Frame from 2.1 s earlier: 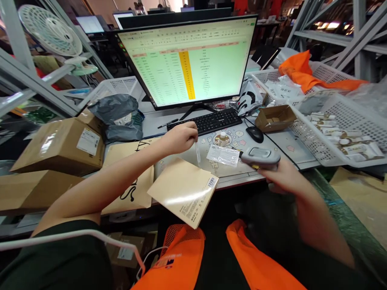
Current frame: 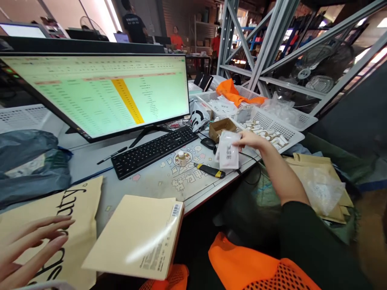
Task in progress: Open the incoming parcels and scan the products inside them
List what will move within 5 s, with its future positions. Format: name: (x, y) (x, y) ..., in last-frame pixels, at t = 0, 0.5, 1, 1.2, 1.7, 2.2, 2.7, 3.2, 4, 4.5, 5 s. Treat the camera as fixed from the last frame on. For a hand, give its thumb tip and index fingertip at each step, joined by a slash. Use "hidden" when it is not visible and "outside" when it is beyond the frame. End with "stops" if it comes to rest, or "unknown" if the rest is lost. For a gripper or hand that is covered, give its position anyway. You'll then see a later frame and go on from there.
grey handheld barcode scanner: (227, 154) (227, 154) (224, 151) (230, 146) (241, 158) (226, 175) (230, 160) (226, 154) (229, 157) stops
small white tube with gold cap: (182, 158) (182, 158) (185, 158) (184, 156) (179, 154) (185, 167) (180, 171) (163, 184) (268, 131) hidden hidden
stack of flat glossy cream packs: (136, 235) (136, 235) (136, 235) (136, 235) (136, 235) (136, 235) (136, 235) (136, 235) (136, 235) (142, 239) outside
right hand: (230, 144)/(235, 142) (222, 131)/(224, 135) (226, 150)/(229, 149) (229, 148)/(230, 150) (231, 176)/(229, 169) (224, 193)/(218, 179) (228, 175)/(228, 166) (224, 153)/(224, 149) (260, 137)/(259, 136) (182, 234)/(182, 198) outside/(155, 235)

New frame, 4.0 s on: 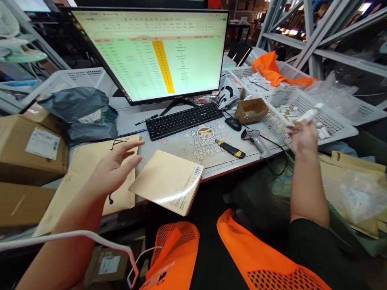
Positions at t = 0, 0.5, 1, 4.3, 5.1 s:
stack of flat glossy cream packs: (167, 180) (170, 182) (152, 232) hidden hidden
tan padded mailer envelope: (94, 181) (94, 181) (94, 181) (70, 206) (108, 176)
left hand: (145, 156)/(146, 146) (141, 178)/(153, 169) (119, 238)/(142, 211) (22, 241)/(28, 243) (71, 193)/(73, 190)
right hand: (297, 121)/(295, 120) (200, 189)/(201, 165) (184, 226)/(179, 184) (197, 124)/(201, 121) (252, 148)/(260, 145)

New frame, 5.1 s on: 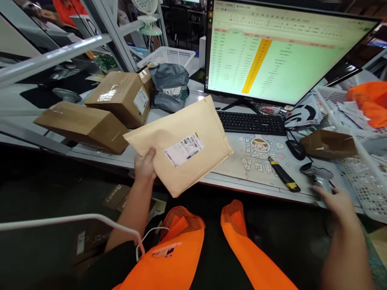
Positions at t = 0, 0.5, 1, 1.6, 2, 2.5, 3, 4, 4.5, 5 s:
tan padded mailer envelope: (181, 147) (204, 145) (190, 157) (193, 157) (195, 155) (199, 148) (224, 158) (220, 166) (236, 182) (229, 183)
black and yellow utility knife: (284, 175) (284, 175) (284, 175) (284, 175) (284, 175) (278, 170) (268, 171) (300, 177) (381, 217) (381, 217)
left hand: (156, 147)/(153, 144) (183, 147)/(181, 144) (164, 154)/(161, 155) (167, 154)/(164, 158) (161, 147)/(158, 142) (184, 125)/(180, 130) (217, 137)/(201, 138) (255, 138)/(236, 144) (288, 158)/(253, 161) (268, 172)/(243, 176)

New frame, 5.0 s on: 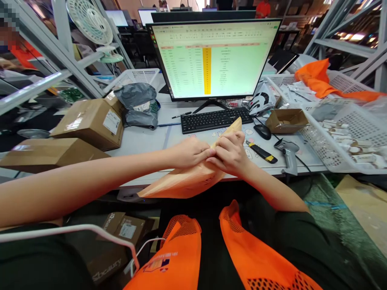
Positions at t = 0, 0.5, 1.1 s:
tan padded mailer envelope: (190, 171) (193, 169) (194, 182)
left hand: (217, 152)/(203, 163) (190, 139)/(177, 150) (197, 150)/(184, 164)
right hand: (206, 156)/(215, 155) (225, 169)/(231, 165) (191, 173)/(208, 177)

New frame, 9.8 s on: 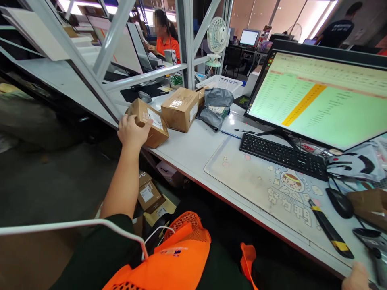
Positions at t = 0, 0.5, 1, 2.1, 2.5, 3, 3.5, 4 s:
grey handheld barcode scanner: (375, 248) (346, 242) (309, 235) (280, 232) (369, 252) (381, 248) stops
black and yellow utility knife: (331, 230) (331, 230) (331, 230) (331, 230) (331, 230) (331, 230) (326, 221) (321, 213)
flat brown cardboard box with white lettering: (148, 123) (140, 130) (236, 159) (241, 159) (237, 155) (229, 156) (222, 156) (235, 166)
left hand: (150, 121)/(134, 116) (126, 136)/(122, 131) (221, 171)/(225, 150) (230, 161)/(231, 148) (223, 155)/(223, 143) unknown

